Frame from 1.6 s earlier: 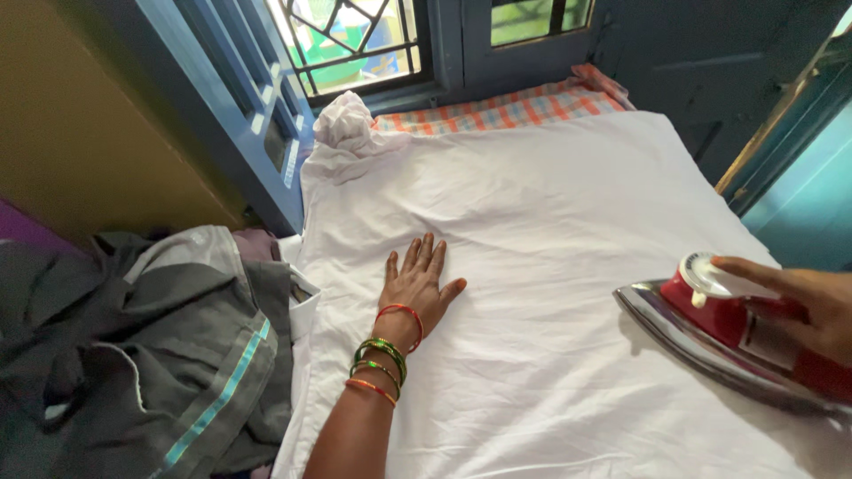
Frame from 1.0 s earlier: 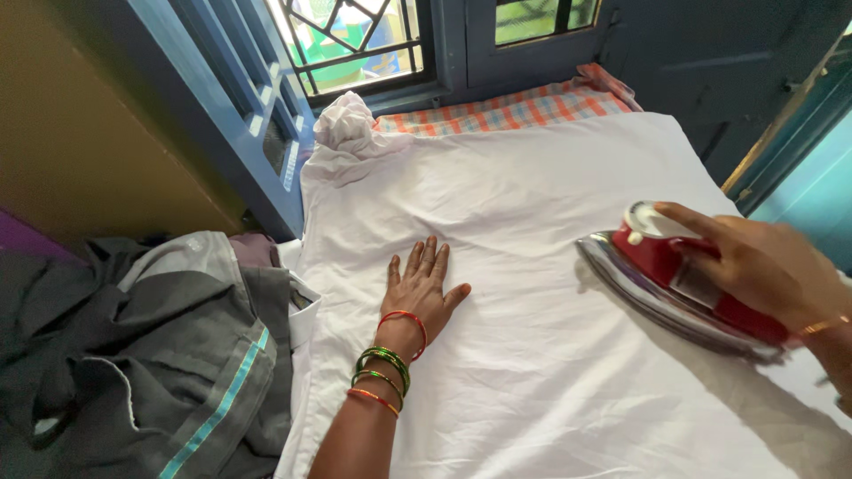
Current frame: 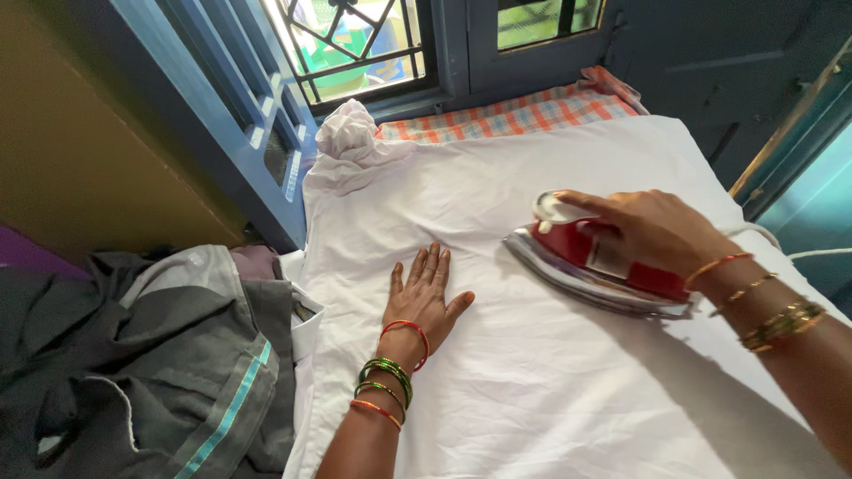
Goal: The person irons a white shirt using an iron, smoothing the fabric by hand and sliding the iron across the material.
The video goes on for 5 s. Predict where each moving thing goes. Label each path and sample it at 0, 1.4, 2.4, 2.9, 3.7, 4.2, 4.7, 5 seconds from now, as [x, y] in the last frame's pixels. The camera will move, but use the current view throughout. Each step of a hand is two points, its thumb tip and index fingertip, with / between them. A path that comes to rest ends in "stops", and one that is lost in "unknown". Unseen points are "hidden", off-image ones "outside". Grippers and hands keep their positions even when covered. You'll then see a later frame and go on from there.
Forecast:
red clothes iron: [596, 262] [797, 315] [563, 266] [531, 268] [748, 316] [702, 326] [555, 304] [514, 288]
right hand: [590, 232]/[560, 197] [816, 278]/[787, 228] [560, 243]/[525, 208] [522, 238]/[488, 203] [756, 283]/[728, 226] [707, 308]/[672, 254] [554, 285]/[512, 236] [509, 261]/[478, 217]

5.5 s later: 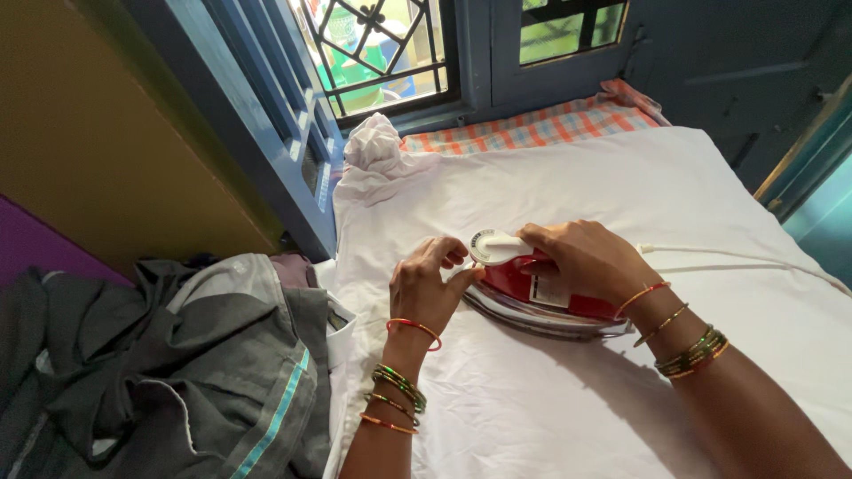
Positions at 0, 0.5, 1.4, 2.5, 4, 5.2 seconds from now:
red clothes iron: [541, 290] [541, 289] [541, 289] [551, 287] [548, 284] [498, 291]
left hand: [484, 271]/[462, 256] [477, 274]/[453, 238] [463, 251]/[444, 248] [463, 247]/[459, 249] [454, 263]/[468, 237] [357, 296]/[375, 276]
right hand: [532, 267]/[529, 243] [529, 264]/[532, 248] [535, 263]/[532, 249] [554, 261]/[537, 237] [536, 256]/[518, 233] [487, 272]/[477, 241]

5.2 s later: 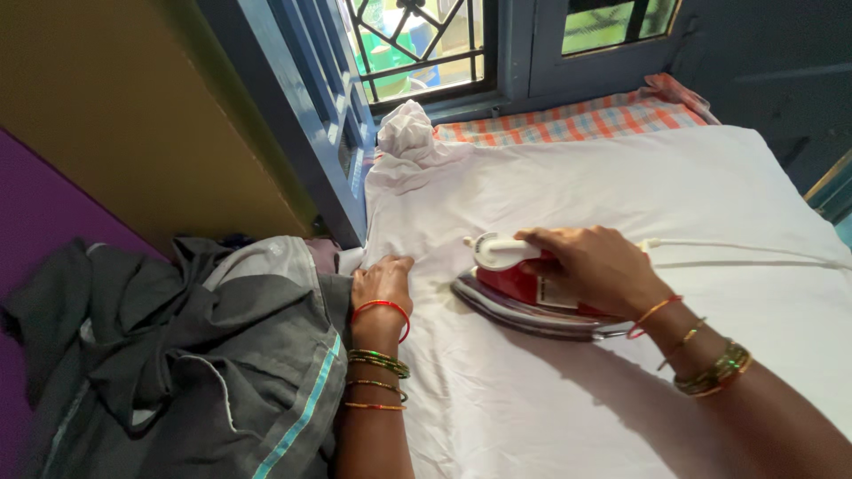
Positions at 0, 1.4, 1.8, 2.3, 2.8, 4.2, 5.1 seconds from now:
red clothes iron: [541, 290] [626, 302] [687, 304] [767, 299] [821, 355] [753, 329] [685, 334]
left hand: [391, 286]/[409, 266] [535, 303]/[502, 251] unknown
right hand: [531, 269]/[521, 237] [625, 279]/[586, 224] [693, 274]/[664, 227] [776, 254]/[779, 204] [836, 324]/[804, 267] [756, 306]/[728, 248] [681, 314]/[646, 258]

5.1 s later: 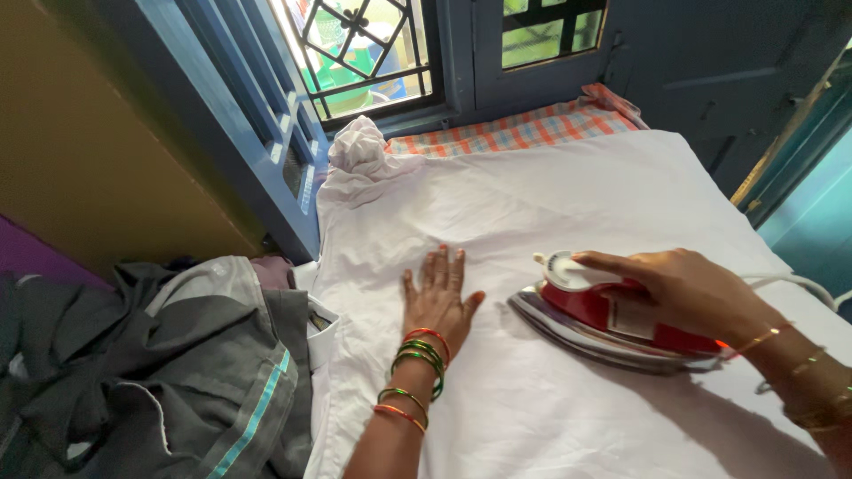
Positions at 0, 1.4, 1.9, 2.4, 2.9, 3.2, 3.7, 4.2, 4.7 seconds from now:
red clothes iron: [612, 319] [581, 319] [580, 320] [474, 306] [447, 299] [486, 303] [572, 325] [596, 311] [572, 275]
left hand: [481, 291]/[458, 248] [394, 280]/[387, 242] [361, 259]/[357, 229] [338, 257]/[330, 233] [347, 261]/[342, 237] [353, 261]/[348, 237] [453, 277]/[442, 249] unknown
right hand: [608, 302]/[575, 252] [573, 302]/[539, 258] [578, 306]/[545, 265] [471, 284]/[436, 251] [439, 277]/[406, 241] [480, 280]/[445, 237] [574, 306]/[543, 251] [601, 279]/[575, 235] [571, 257]/[547, 206]

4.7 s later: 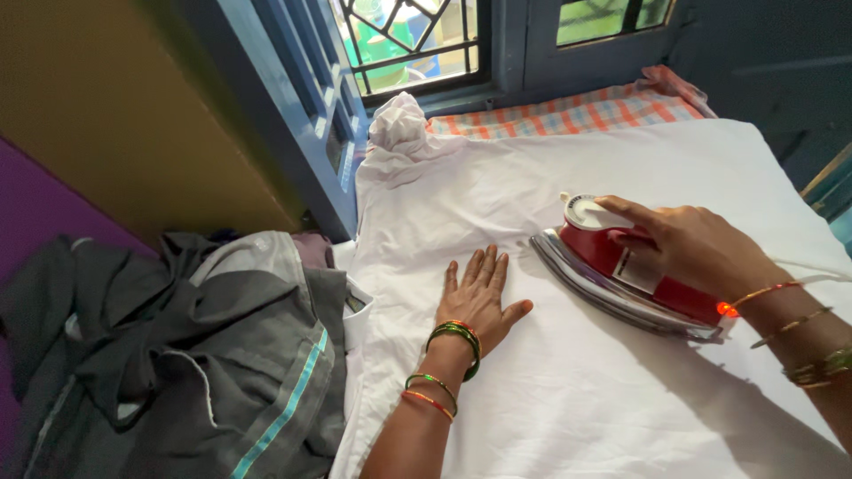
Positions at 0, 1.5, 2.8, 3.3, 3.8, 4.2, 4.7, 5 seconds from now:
red clothes iron: [624, 271] [684, 294] [778, 347] [723, 276] [741, 295] [796, 361] [782, 312] [760, 264]
right hand: [625, 252]/[602, 197] [685, 262]/[662, 211] [789, 322]/[778, 283] [722, 234]/[713, 188] [744, 260]/[722, 217] [795, 315]/[775, 273] [798, 278]/[778, 242] [775, 227]/[766, 188]

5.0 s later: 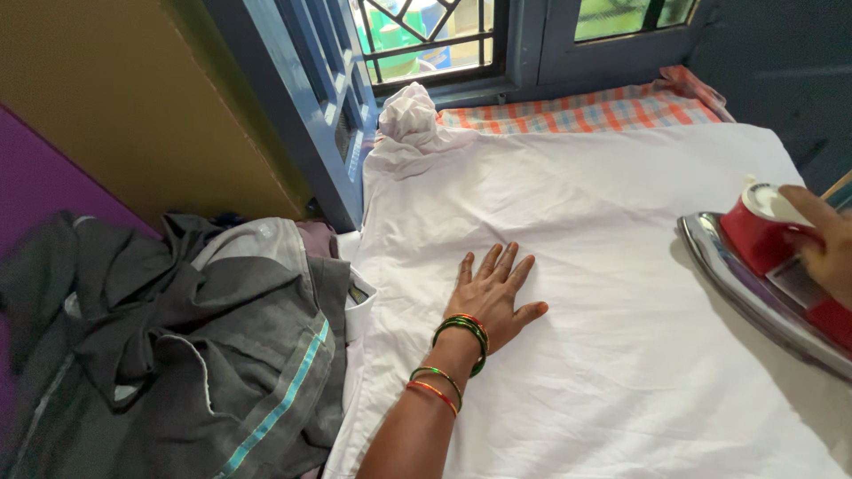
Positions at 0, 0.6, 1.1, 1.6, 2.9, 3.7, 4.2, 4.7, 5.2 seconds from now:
red clothes iron: [772, 273] [789, 313] [755, 318] [628, 276] [564, 296] [550, 297] [647, 305] [742, 297] [787, 329]
left hand: [546, 305]/[528, 255] [547, 306]/[529, 254] [548, 306]/[530, 252] [537, 282]/[513, 228] [419, 214]/[412, 186] [437, 217]/[431, 185] [546, 289]/[515, 241] [547, 306]/[518, 254] unknown
right hand: [789, 236]/[783, 196] [782, 282]/[763, 245] [755, 297]/[716, 256] [618, 258]/[592, 211] [556, 273]/[516, 237] [552, 274]/[505, 223] [651, 283]/[611, 221] [757, 255]/[740, 204] [784, 291]/[766, 241]

